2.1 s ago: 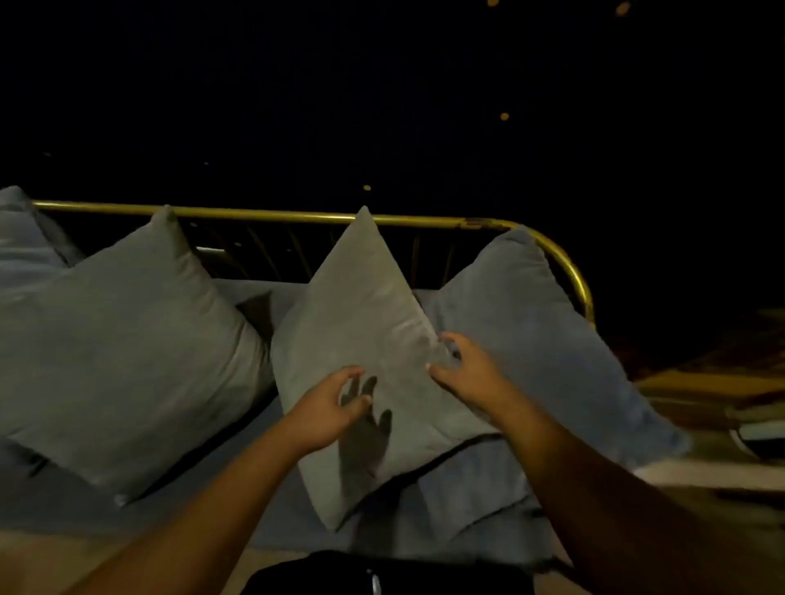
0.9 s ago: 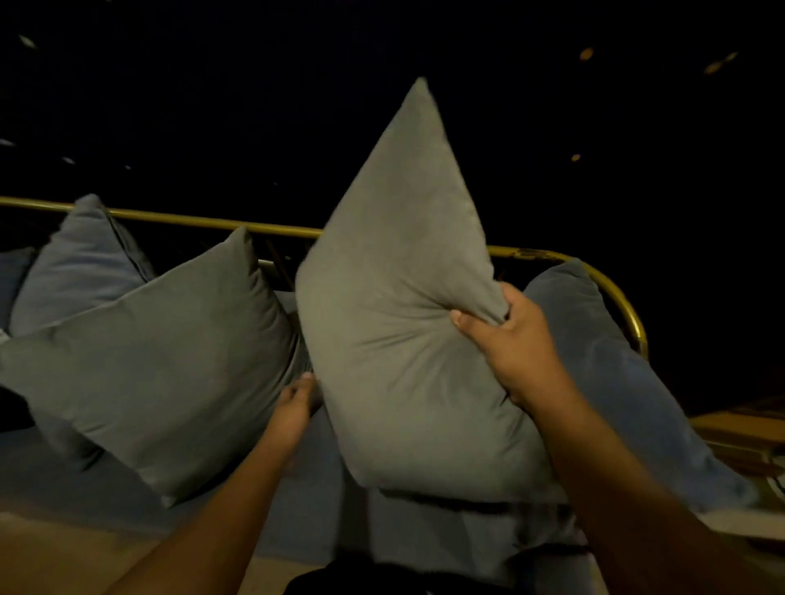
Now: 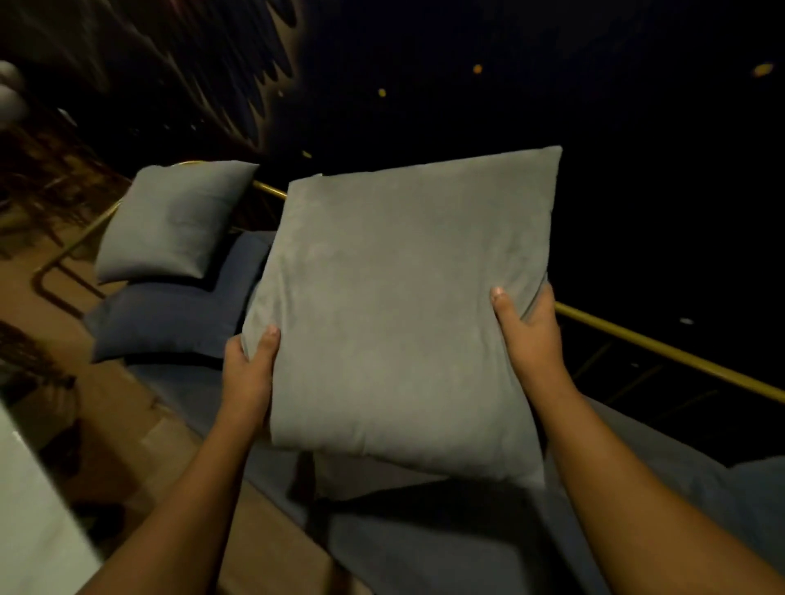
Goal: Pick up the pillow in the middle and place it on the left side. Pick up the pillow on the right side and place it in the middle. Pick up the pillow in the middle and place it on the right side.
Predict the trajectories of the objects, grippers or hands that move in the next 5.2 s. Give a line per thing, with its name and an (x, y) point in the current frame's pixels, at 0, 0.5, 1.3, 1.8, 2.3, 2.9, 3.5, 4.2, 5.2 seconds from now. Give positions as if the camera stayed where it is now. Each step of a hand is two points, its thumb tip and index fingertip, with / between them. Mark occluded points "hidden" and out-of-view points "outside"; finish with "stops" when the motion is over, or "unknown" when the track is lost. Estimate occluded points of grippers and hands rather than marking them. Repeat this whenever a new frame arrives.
grey-green pillow: (405, 313) (403, 296) (355, 285) (355, 285) (355, 285) (355, 285) (355, 285) (355, 285) (409, 304)
blue pillow: (754, 503) (754, 503) (754, 503) (754, 503) outside outside outside outside outside
left hand: (273, 328)/(263, 328) (341, 297)/(321, 267) (613, 420)/(596, 380) outside outside/(734, 472) (647, 489)/(633, 495) (660, 573)/(611, 541) (622, 471)/(635, 461) (313, 252)/(293, 266)
right hand: (491, 286)/(525, 264) (409, 284)/(443, 250) (666, 459)/(693, 434) outside outside outside outside (646, 480)/(662, 471) (424, 253)/(489, 243)

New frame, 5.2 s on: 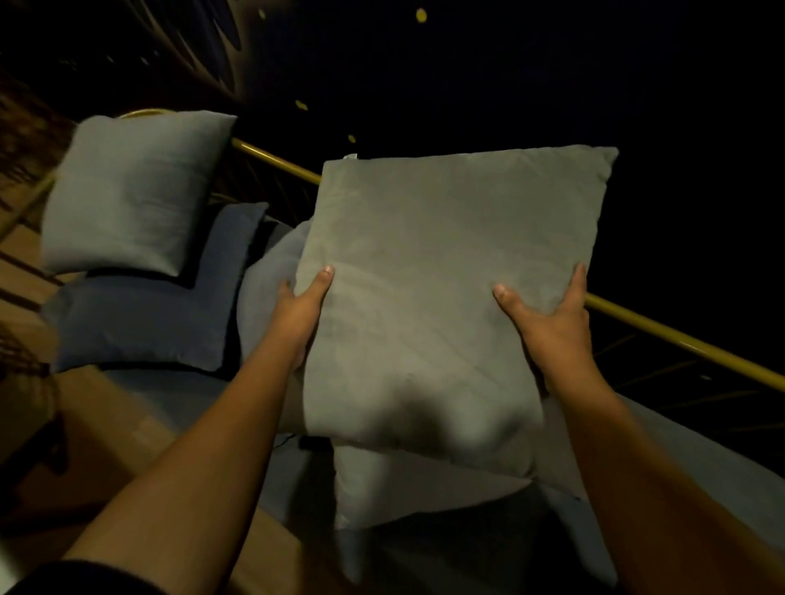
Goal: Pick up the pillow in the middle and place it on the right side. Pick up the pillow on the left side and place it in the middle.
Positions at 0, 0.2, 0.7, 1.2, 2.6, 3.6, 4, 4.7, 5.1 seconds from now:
grey-green pillow: (435, 301) (452, 300) (705, 273) outside outside stops
grey-green pillow: (423, 481) (423, 481) (423, 481) (423, 481) (423, 481) (422, 395) (427, 417) outside outside
left hand: (329, 267)/(298, 278) (339, 259)/(330, 271) (624, 339)/(576, 281) outside (777, 535)/(775, 511) (421, 359)/(415, 304) (438, 381)/(427, 364) outside outside
right hand: (500, 282)/(579, 256) (532, 298)/(609, 257) outside outside outside (449, 388)/(475, 363) (486, 397)/(529, 391) outside outside

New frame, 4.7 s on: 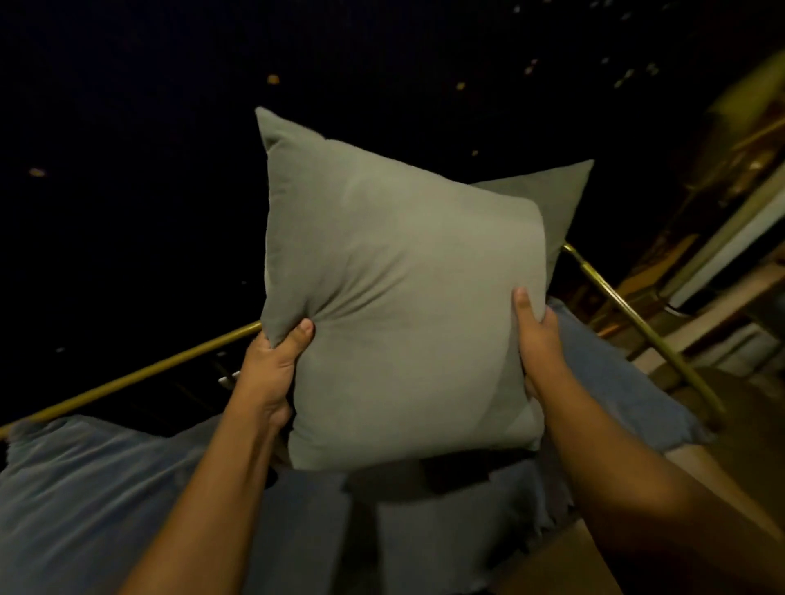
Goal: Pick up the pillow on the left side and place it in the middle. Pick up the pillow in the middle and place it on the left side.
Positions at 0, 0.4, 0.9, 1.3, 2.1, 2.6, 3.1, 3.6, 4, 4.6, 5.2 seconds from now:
grey-green pillow: (405, 313) (538, 316) (548, 323) (504, 324) stops
blue pillow: (92, 503) (92, 503) (92, 503) (92, 503) (92, 503) (93, 542) (144, 523) (219, 568) (216, 562) (221, 565) (219, 576)
left hand: (319, 323)/(316, 305) (475, 332)/(468, 336) (495, 360)/(468, 350) (299, 400)/(302, 400) outside outside (46, 580)/(74, 591) (147, 591)/outside (151, 590)/outside (149, 578)/(125, 586) (152, 565)/(126, 563)
right hand: (518, 281)/(525, 296) (622, 286)/(656, 290) (541, 340)/(563, 321) (334, 398)/(340, 387) (84, 514)/(127, 431) (105, 497)/(165, 446) (183, 490)/(233, 458) (254, 544)/(301, 515) (245, 567)/(300, 548) (251, 535)/(312, 486) (246, 509)/(296, 469)

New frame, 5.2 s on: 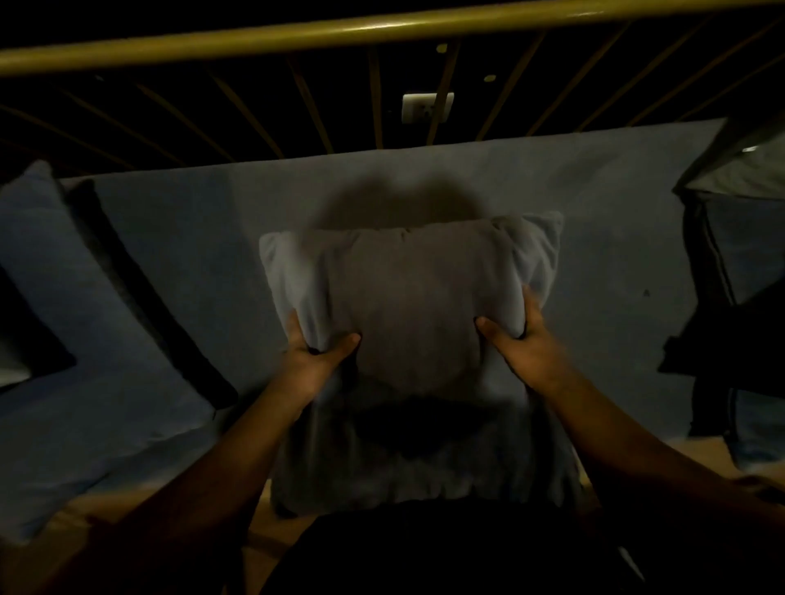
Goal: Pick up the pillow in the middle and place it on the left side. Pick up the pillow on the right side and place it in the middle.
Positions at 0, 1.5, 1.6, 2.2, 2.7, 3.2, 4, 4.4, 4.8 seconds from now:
grey-green pillow: outside outside outside outside outside (757, 33) (408, 115) (399, 128) (401, 133)
left hand: (360, 332)/(306, 302) outside outside outside outside (534, 46)/outside (297, 206)/(280, 183) (256, 157)/(204, 123) (261, 124)/(193, 21)
right hand: (479, 317)/(524, 284) outside outside outside outside outside (497, 167)/(532, 141) (477, 150)/(568, 101) (481, 150)/(533, 47)

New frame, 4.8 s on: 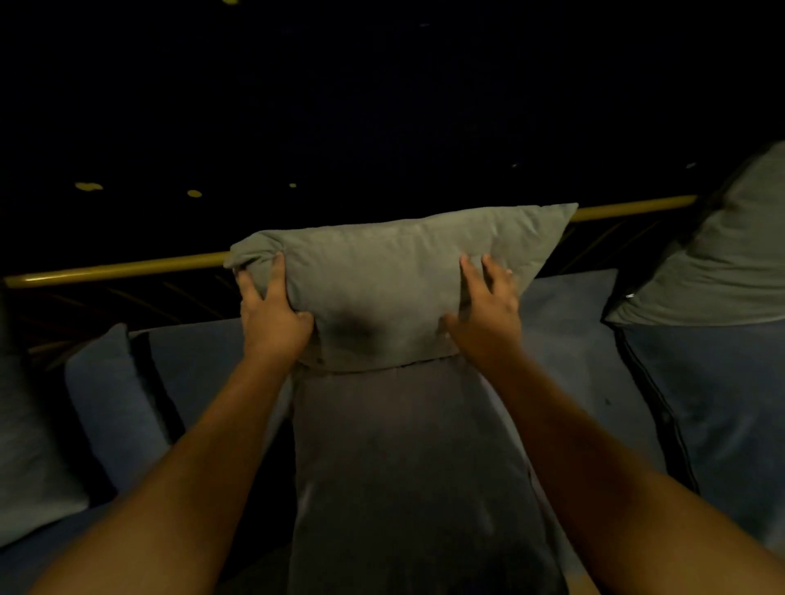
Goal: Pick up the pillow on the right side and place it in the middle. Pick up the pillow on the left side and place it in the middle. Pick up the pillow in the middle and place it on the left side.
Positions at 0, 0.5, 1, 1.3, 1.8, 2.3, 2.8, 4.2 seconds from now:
light grey pillow: (27, 466) (27, 466) (27, 466) (27, 466) outside outside (124, 418) (472, 400)
left hand: (308, 303)/(276, 253) (306, 429)/(285, 386) outside/(4, 535) outside outside outside outside (83, 488)/(101, 454)
right hand: (447, 312)/(469, 258) (386, 401)/(395, 365) (78, 504)/(96, 467) outside outside outside outside/(94, 406) (123, 509)/(146, 469)

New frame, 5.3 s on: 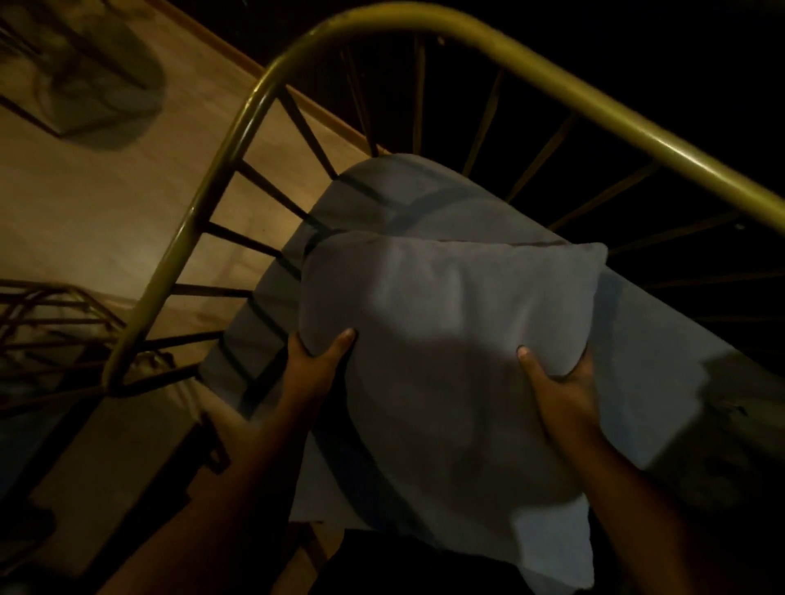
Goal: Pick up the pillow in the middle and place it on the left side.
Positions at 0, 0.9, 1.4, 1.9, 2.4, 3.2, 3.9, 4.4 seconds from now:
light grey pillow: outside outside outside outside outside (784, 521) (641, 272) (535, 88)
blue pillow: (448, 386) (352, 368) (353, 371) stops
left hand: (355, 329)/(314, 325) (311, 325)/(264, 282) (336, 356)/(277, 314) (496, 434)/(455, 373) outside outside unknown
right hand: (523, 347)/(574, 329) (409, 401)/(456, 389) (423, 381)/(451, 377) (563, 477)/(587, 436) outside outside unknown

